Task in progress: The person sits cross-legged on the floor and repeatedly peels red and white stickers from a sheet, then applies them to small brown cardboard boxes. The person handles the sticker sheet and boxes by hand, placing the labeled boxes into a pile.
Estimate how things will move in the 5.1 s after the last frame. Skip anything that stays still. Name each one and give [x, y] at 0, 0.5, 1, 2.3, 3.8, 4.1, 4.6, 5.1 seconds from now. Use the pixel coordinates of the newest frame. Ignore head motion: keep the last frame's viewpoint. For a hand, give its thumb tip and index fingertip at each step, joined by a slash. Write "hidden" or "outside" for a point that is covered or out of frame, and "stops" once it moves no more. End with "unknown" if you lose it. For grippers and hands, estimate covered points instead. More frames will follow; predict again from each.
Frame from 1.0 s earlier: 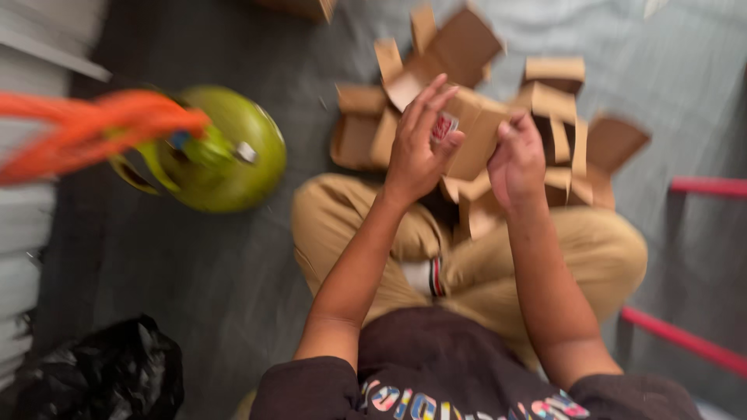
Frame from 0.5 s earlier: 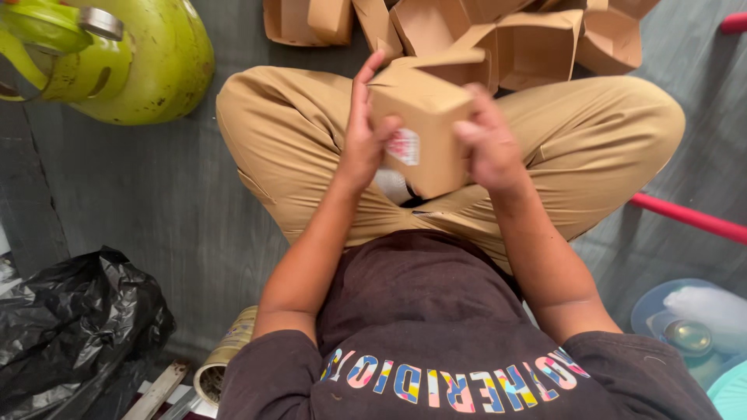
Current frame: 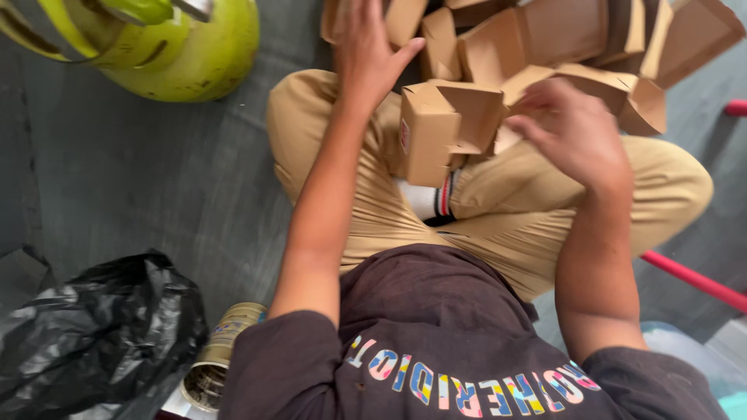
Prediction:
brown cardboard clamshell box with sticker: [449, 128] [449, 128] [449, 128] [492, 117] [421, 24] [522, 40] [519, 51] [487, 35]
brown cardboard clamshell box with sticker: [371, 19] [513, 46] [558, 83] [609, 85] outside [623, 14] [566, 36] [593, 5]
brown cardboard clamshell box: [572, 89] [572, 89] [572, 89] [572, 89] [564, 78] [560, 75] [567, 86] [540, 45]
brown cardboard clamshell box: [613, 29] [613, 29] [613, 29] [613, 29] [613, 29] [613, 29] [613, 29] [667, 30]
left hand: [417, 45]/[405, 16] [371, 42]/[401, 24] [393, 118]/[412, 84] [466, 127]/[464, 123] [443, 109]/[432, 98] [509, 118]/[527, 108] [520, 108]/[534, 101] [510, 92]/[499, 72]
right hand: [513, 120]/[529, 100] [565, 80]/[545, 28] [536, 105]/[587, 45] [454, 166]/[538, 132] [612, 65]/[640, 25] [555, 73]/[579, 40] [567, 65]/[556, 68] [594, 45]/[641, 41]

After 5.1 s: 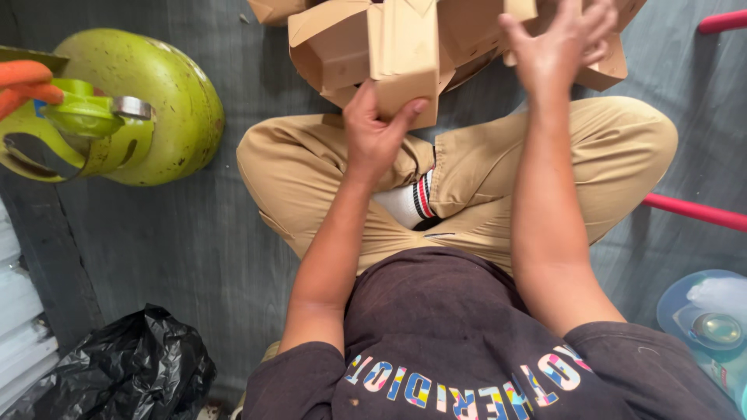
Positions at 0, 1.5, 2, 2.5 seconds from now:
brown cardboard clamshell box with sticker: [379, 61] [358, 141] [394, 84] [387, 92]
brown cardboard clamshell box with sticker: [371, 56] [349, 131] [384, 79] [374, 87]
brown cardboard clamshell box: [411, 64] [384, 174] [434, 94] [414, 98]
brown cardboard clamshell box: [496, 26] [443, 80] [503, 92] [450, 98]
left hand: [419, 103]/[407, 86] [362, 157]/[348, 113] [424, 166]/[425, 148] [434, 195]/[406, 130]
right hand: [514, 18]/outside [413, 209]/[451, 196] [474, 172]/[544, 68] [480, 160]/[490, 61]

